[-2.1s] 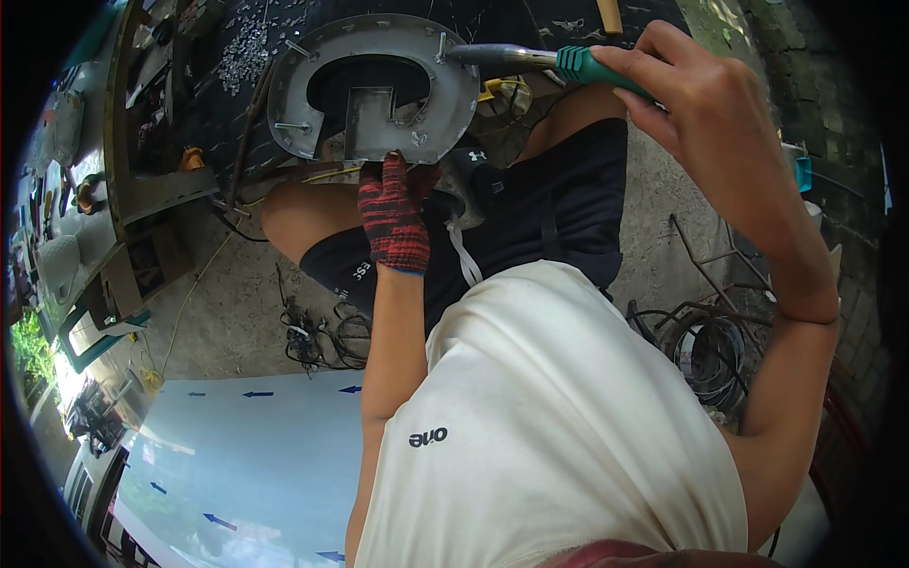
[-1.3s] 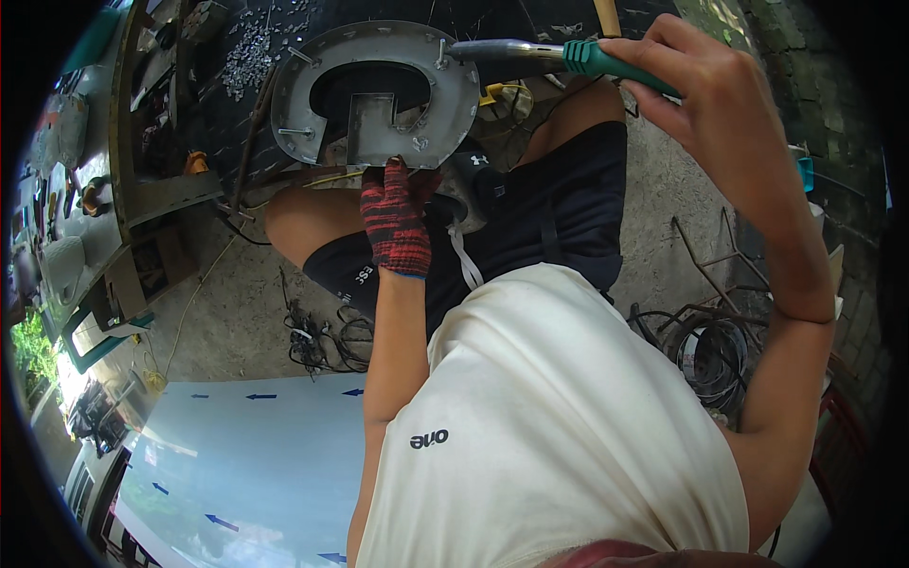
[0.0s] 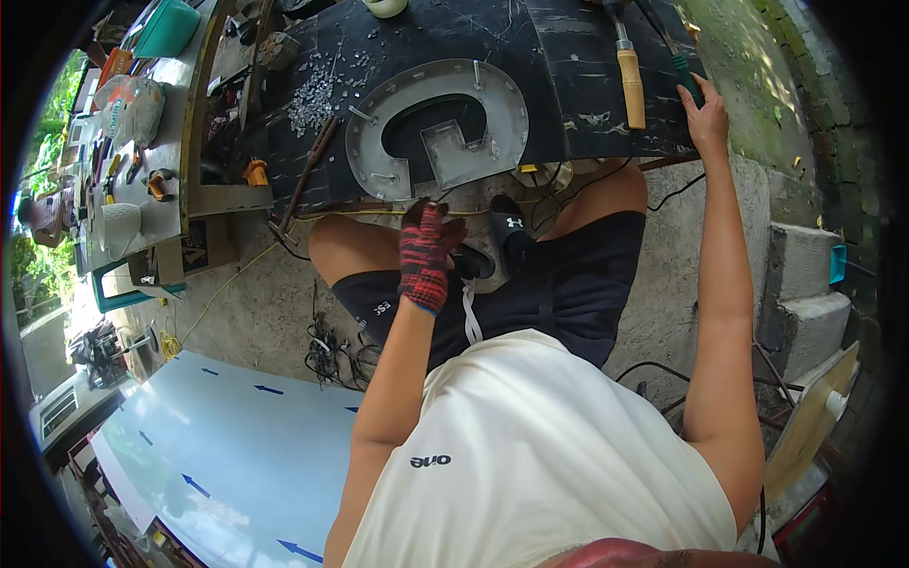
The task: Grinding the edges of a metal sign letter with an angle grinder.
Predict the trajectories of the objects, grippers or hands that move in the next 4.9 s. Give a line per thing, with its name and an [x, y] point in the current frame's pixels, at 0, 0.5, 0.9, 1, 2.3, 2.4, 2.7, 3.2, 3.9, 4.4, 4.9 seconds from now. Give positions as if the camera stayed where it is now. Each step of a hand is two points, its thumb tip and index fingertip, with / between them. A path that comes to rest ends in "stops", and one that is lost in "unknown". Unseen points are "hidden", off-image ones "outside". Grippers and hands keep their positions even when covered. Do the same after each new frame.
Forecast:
metal sign letter G: [438, 128] [438, 128] [438, 128] [438, 128] [438, 128] [438, 128] [438, 128] [438, 128] [438, 128] [477, 114] [532, 102]
orange angle grinder: [257, 173] [257, 173] [257, 173] [257, 173] [258, 243] [275, 268] [300, 305] [297, 326] [648, 257] [694, 264] [688, 265]
left hand: [428, 204]/[427, 198] [375, 193]/[382, 186] [438, 183]/[442, 180] [445, 184]/[447, 180] [275, 271]/[286, 268] [289, 299]/[301, 296] [314, 343]/[329, 335] [326, 390]/[336, 365] [541, 316]/[530, 247] [432, 193]/[430, 183] [517, 184]/[521, 178]
right hand: [681, 84]/[692, 75] [652, 117]/[652, 102] [583, 180]/[578, 166] [551, 208]/[546, 198] [589, 210]/[585, 196] [600, 192]/[597, 178] [592, 177]/[594, 164] [588, 226]/[581, 218] [641, 257]/[637, 215] [689, 267]/[682, 231] [682, 269]/[673, 241]

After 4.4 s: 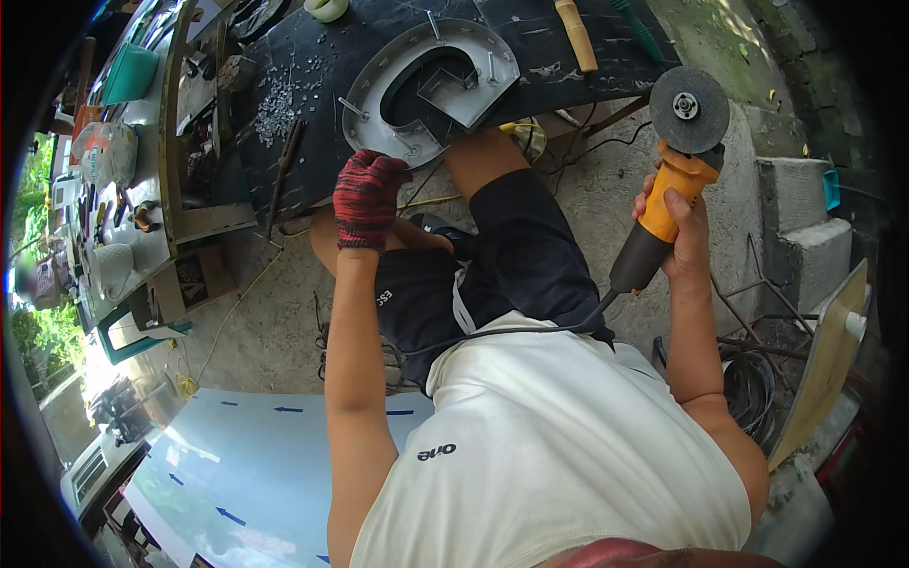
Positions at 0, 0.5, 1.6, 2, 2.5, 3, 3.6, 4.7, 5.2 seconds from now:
metal sign letter G: [429, 89] [479, 66] [493, 66] [493, 66] [493, 66] [499, 76] [501, 87] stops
orange angle grinder: [673, 185] [667, 185] [670, 179] [689, 171] [695, 181] [645, 167] [628, 163] stops
left hand: [402, 175]/[397, 164] [482, 149]/[485, 142] [659, 286]/[643, 236] [664, 274]/[653, 243] [587, 206]/[563, 180] [436, 69]/[433, 63] [429, 74]/[429, 76] [432, 74]/[433, 81] [434, 72]/[436, 80]
right hand: [670, 191]/[657, 161] [663, 194]/[650, 172] [660, 177]/[651, 163] [684, 171]/[674, 158] [690, 177]/[682, 166] [632, 191]/[630, 174] [616, 189]/[613, 171] stops

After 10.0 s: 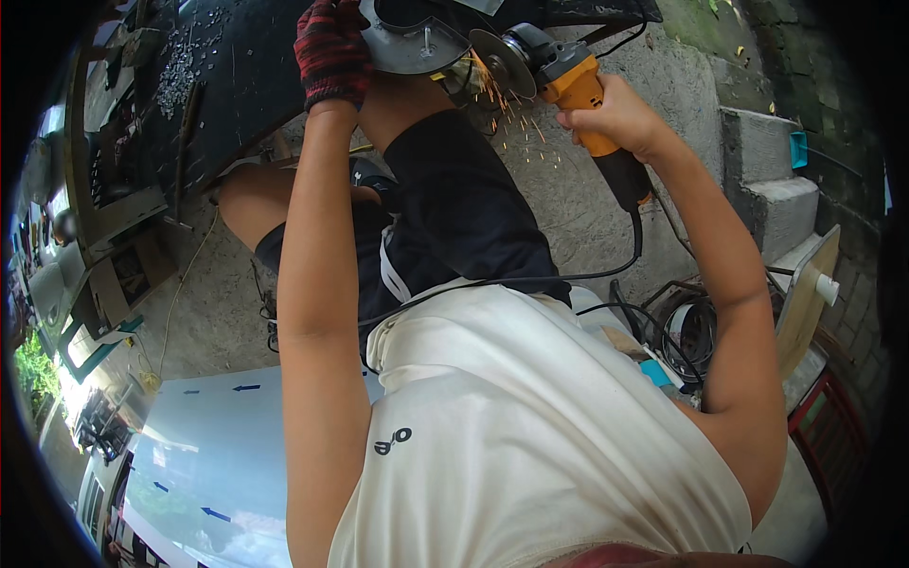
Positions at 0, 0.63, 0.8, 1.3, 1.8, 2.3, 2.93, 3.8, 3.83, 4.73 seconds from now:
metal sign letter G: [425, 13] [423, 14] [423, 14] [422, 14] [422, 14] [424, 14] [423, 15] [423, 14] [423, 13] outside
orange angle grinder: [578, 95] [577, 95] [577, 95] [577, 95] [578, 94] [576, 96] [576, 96] [576, 94] [576, 94] [597, 131]
left hand: [346, 1]/[347, 7] [347, 1]/[346, 9] [347, 1]/[348, 11] [348, 3]/[351, 15] [347, 1]/[350, 13] [347, 1]/[350, 11] [346, 2]/[350, 15] [347, 1]/[350, 13] [347, 1]/[350, 13] [332, 31]/[339, 25]
right hand: [559, 121]/[561, 104] [558, 121]/[562, 100] [559, 123]/[560, 103] [558, 120]/[560, 104] [558, 121]/[560, 105] [557, 122]/[561, 106] [557, 122]/[560, 106] [557, 122]/[561, 105] [557, 122]/[561, 104] [583, 155]/[581, 136]

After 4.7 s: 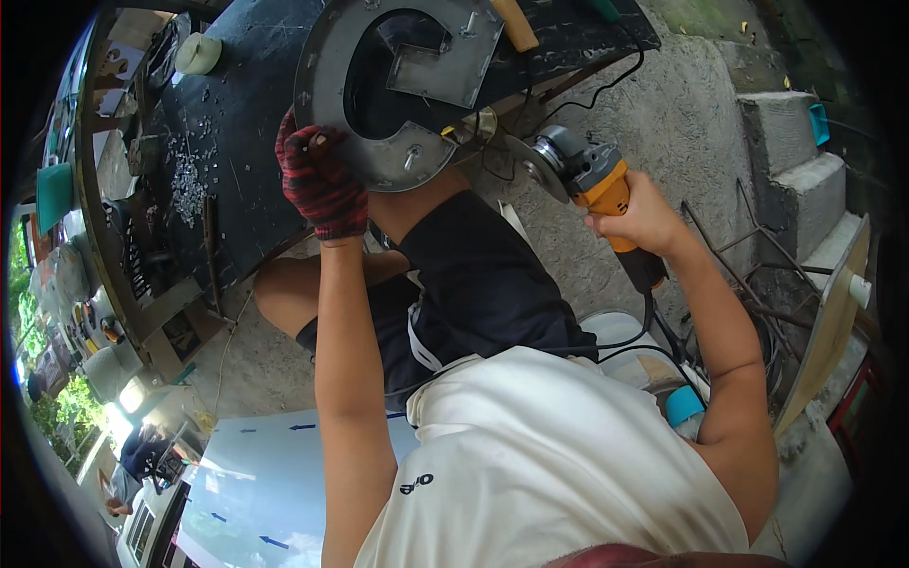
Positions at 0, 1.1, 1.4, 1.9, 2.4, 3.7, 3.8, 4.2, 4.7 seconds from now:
metal sign letter G: [398, 77] [395, 107] [396, 101] [395, 103] [393, 102] [393, 105] [392, 104] [393, 104] [390, 81]
orange angle grinder: [605, 193] [577, 179] [573, 175] [569, 171] [567, 169] [567, 167] [567, 166] [566, 165] [585, 176]
left hand: [319, 136]/[324, 131] [314, 106]/[324, 108] [320, 104]/[332, 112] [319, 103]/[328, 107] [321, 102]/[328, 107] [320, 102]/[329, 107] [319, 103]/[332, 108] [320, 103]/[329, 109] [319, 120]/[323, 116]
right hand: [591, 224]/[590, 199] [559, 208]/[558, 181] [558, 204]/[559, 179] [553, 202]/[555, 174] [551, 199]/[551, 174] [550, 200]/[550, 176] [551, 200]/[551, 175] [551, 199]/[549, 172] [569, 205]/[569, 178]

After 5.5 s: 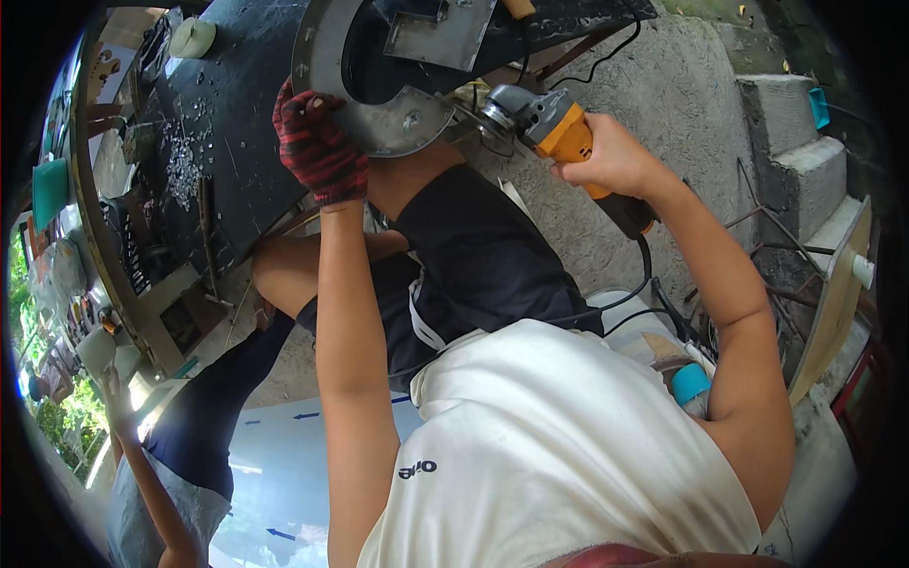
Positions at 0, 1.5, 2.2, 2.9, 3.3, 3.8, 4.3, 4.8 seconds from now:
metal sign letter G: [391, 51] [392, 65] [393, 70] [391, 67] [390, 53] [391, 51] [383, 59] [392, 66]
left hand: [311, 99]/[324, 99] [318, 78]/[331, 83] [319, 75]/[328, 80] [319, 81]/[328, 84] [314, 106]/[322, 102] [317, 123]/[320, 121] [320, 102]/[329, 99] [328, 92]/[329, 88]

